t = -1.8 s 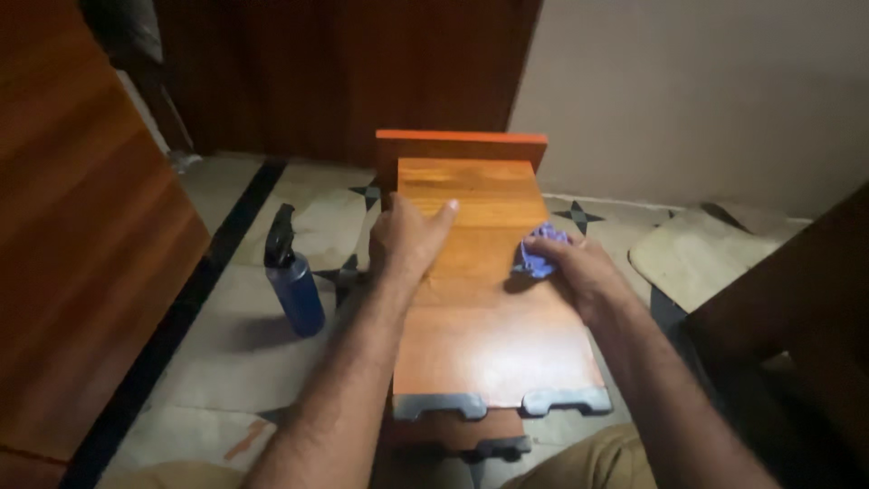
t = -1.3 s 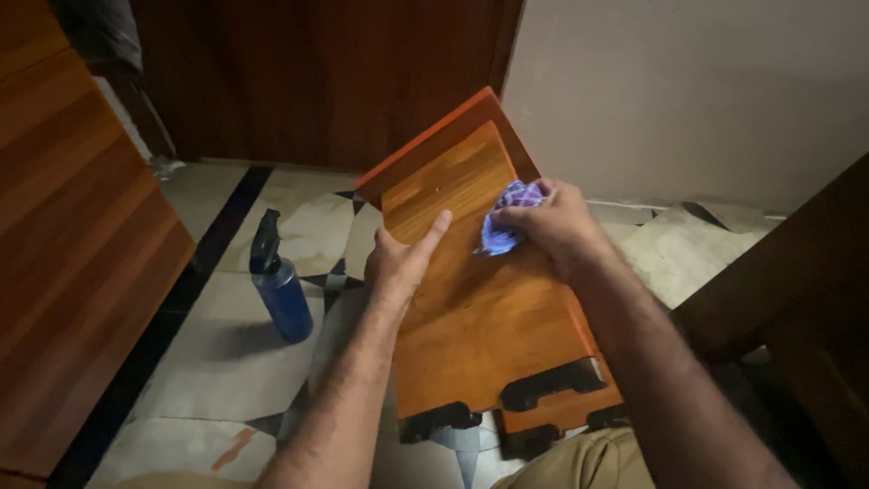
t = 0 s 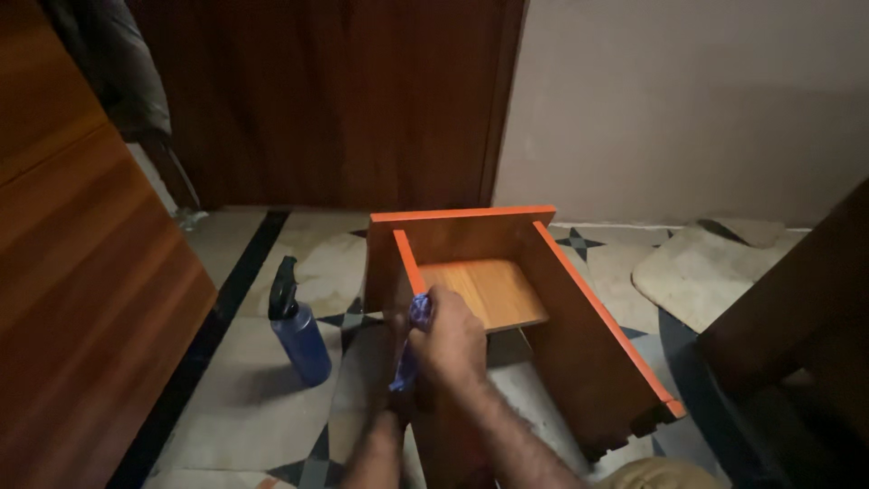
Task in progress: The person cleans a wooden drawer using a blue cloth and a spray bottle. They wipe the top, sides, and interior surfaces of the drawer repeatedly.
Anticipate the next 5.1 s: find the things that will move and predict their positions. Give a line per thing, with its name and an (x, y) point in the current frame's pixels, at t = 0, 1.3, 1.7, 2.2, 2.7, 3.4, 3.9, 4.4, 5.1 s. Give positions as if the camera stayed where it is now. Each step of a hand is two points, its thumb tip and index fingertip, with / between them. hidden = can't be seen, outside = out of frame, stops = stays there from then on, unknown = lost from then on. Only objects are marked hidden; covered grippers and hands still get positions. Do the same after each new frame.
wooden drawer: (509, 326) (502, 345) (497, 331) (485, 332) (495, 332) stops
blue checked cloth: (414, 333) (480, 293) (470, 287) (446, 286) (494, 281) (474, 332) (476, 316) (494, 276) (491, 274)
left hand: (392, 358)/(397, 360) (408, 264)/(374, 237) (418, 266)/(391, 236) (435, 279)/(410, 239) (442, 278)/(413, 237) stops
right hand: (413, 324)/(430, 308) (465, 319)/(480, 292) (468, 299)/(474, 271) (428, 333)/(425, 293) (483, 296)/(489, 277) (411, 338)/(409, 296) (413, 324)/(408, 297) (485, 295)/(491, 276) (487, 295)/(492, 275)

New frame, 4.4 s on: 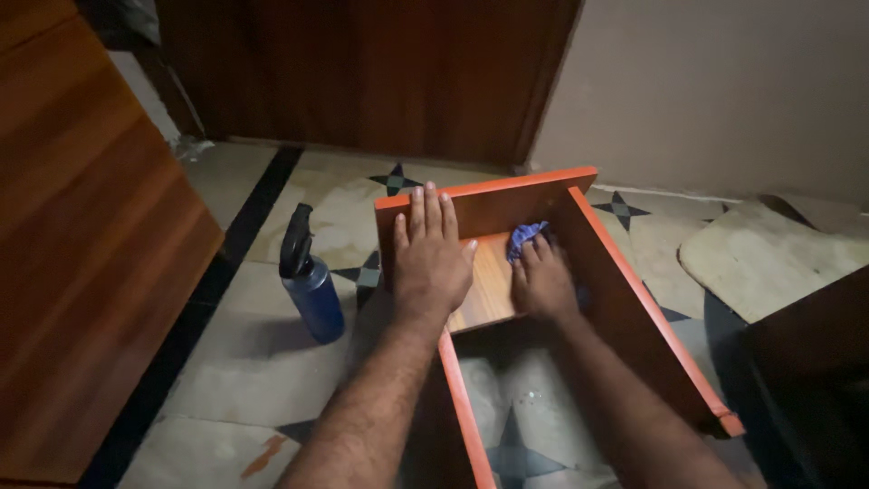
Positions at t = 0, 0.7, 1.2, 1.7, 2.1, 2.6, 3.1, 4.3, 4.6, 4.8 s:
blue checked cloth: (527, 242) (525, 239) (509, 254) (446, 173) (514, 170) (466, 180) (465, 180) (436, 197) (492, 193) (484, 193)
left hand: (474, 241)/(440, 190) (474, 240)/(441, 189) (480, 240)/(439, 187) (466, 240)/(439, 192) (475, 246)/(436, 187) (458, 244)/(435, 181) (439, 241)/(400, 187) (432, 238)/(392, 186) (442, 243)/(430, 176) (441, 244)/(444, 180)
right hand: (515, 262)/(524, 241) (518, 263)/(525, 241) (504, 285)/(505, 260) (461, 214)/(448, 180) (514, 204)/(516, 179) (470, 203)/(467, 187) (463, 185)/(465, 182) (442, 187)/(439, 178) (505, 169)/(504, 171) (492, 172)/(498, 171)

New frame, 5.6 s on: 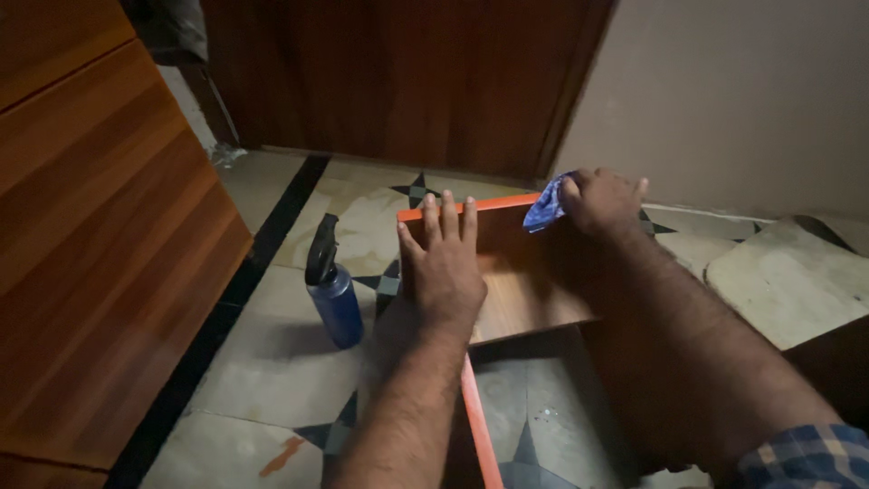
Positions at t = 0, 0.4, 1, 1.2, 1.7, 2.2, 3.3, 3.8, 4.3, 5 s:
blue checked cloth: (547, 204) (491, 224) (490, 210) (521, 210) (489, 220) (527, 216) (563, 192) (520, 289) (535, 266) (526, 267)
right hand: (565, 185)/(572, 182) (493, 196)/(505, 194) (499, 191)/(506, 191) (537, 182)/(545, 188) (490, 196)/(504, 198) (545, 186)/(554, 183) (548, 228)/(571, 188) (473, 308)/(468, 281) (535, 300)/(539, 270) (523, 298)/(528, 267)

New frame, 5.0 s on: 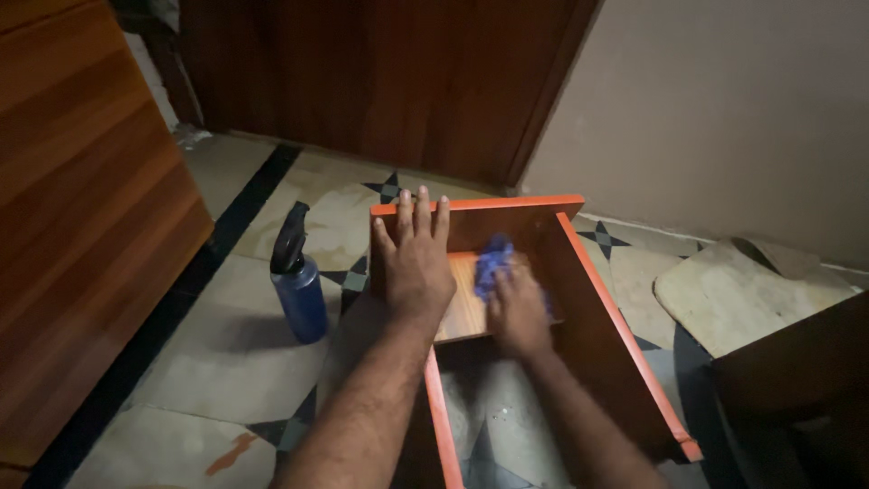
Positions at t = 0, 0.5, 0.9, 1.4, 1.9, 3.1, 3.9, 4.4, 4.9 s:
blue checked cloth: (494, 269) (493, 262) (494, 283) (489, 262) (464, 274) (459, 274) (479, 277) (463, 277) (494, 281)
right hand: (490, 300)/(497, 270) (494, 281)/(504, 256) (495, 316)/(502, 285) (490, 283)/(500, 256) (463, 305)/(465, 275) (458, 294)/(463, 269) (483, 299)/(488, 275) (462, 306)/(468, 279) (496, 309)/(501, 285)

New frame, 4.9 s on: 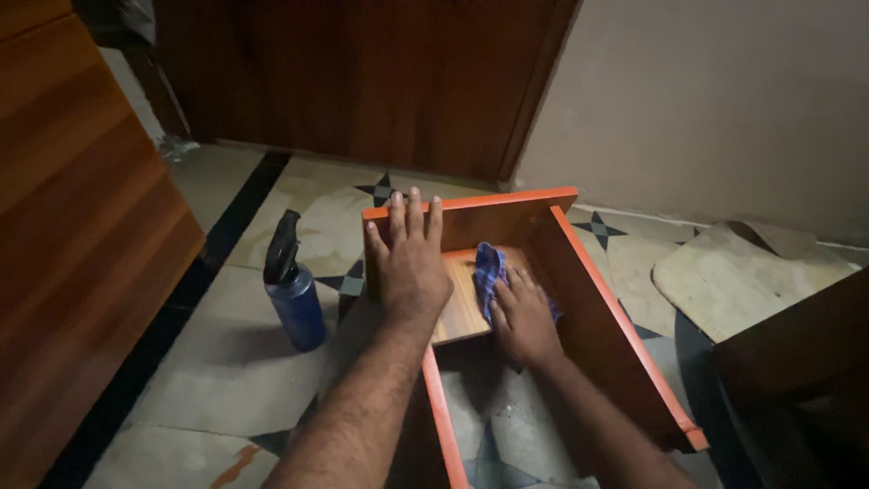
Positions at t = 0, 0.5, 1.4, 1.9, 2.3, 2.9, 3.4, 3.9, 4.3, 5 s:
blue checked cloth: (490, 277) (496, 264) (495, 266) (495, 267) (495, 267) (493, 268) (493, 271) (471, 265) (468, 253) (508, 252)
blue spray bottle: (293, 292) (293, 292) (293, 292) (294, 291) (306, 299) (330, 303) (355, 283) (397, 278) stops
left hand: (428, 260)/(432, 192) (430, 258)/(430, 194) (418, 237)/(405, 192) (301, 243)/(302, 243) (317, 271)/(317, 249) (428, 220)/(418, 251) (443, 235)/(426, 260) (462, 250)/(445, 268) (472, 252)/(447, 272) (460, 250)/(448, 264)
right hand: (494, 306)/(498, 281) (497, 291)/(502, 267) (496, 291)/(503, 266) (495, 292)/(501, 265) (494, 293)/(500, 268) (492, 295)/(500, 270) (494, 297)/(499, 272) (480, 284)/(480, 259) (473, 274)/(473, 248) (510, 271)/(512, 251)

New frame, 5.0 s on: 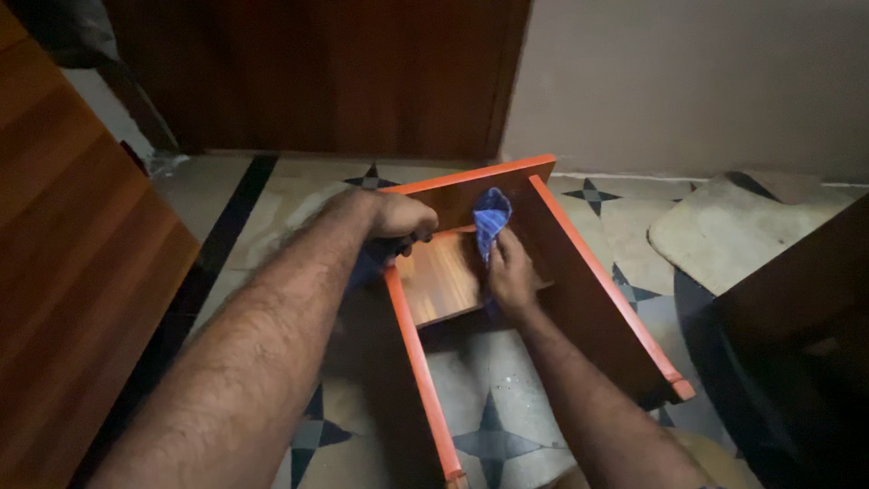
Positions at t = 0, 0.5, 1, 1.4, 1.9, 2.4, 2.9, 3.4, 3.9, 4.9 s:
blue checked cloth: (490, 224) (481, 228) (493, 232) (492, 232) (495, 232) (434, 254) (465, 239) (473, 232) (443, 259) (484, 193)
blue spray bottle: (375, 258) (374, 271) (395, 258) (398, 259) (395, 260) (314, 280) (277, 285) (282, 277) (293, 284) (291, 279)
left hand: (434, 228)/(425, 244) (447, 208)/(448, 238) (461, 216)/(450, 245) (463, 218)/(451, 246) (459, 212)/(451, 238) (338, 183)/(356, 215) (254, 220)/(260, 198) (249, 222)/(257, 212) (256, 217)/(243, 215) (496, 217)/(487, 192)
right hand: (494, 243)/(495, 223) (488, 246)/(487, 228) (495, 242)/(491, 226) (496, 243)/(491, 228) (497, 245)/(492, 231) (443, 281)/(439, 261) (462, 266)/(472, 238) (468, 259)/(479, 234) (453, 289)/(450, 266) (492, 215)/(464, 216)

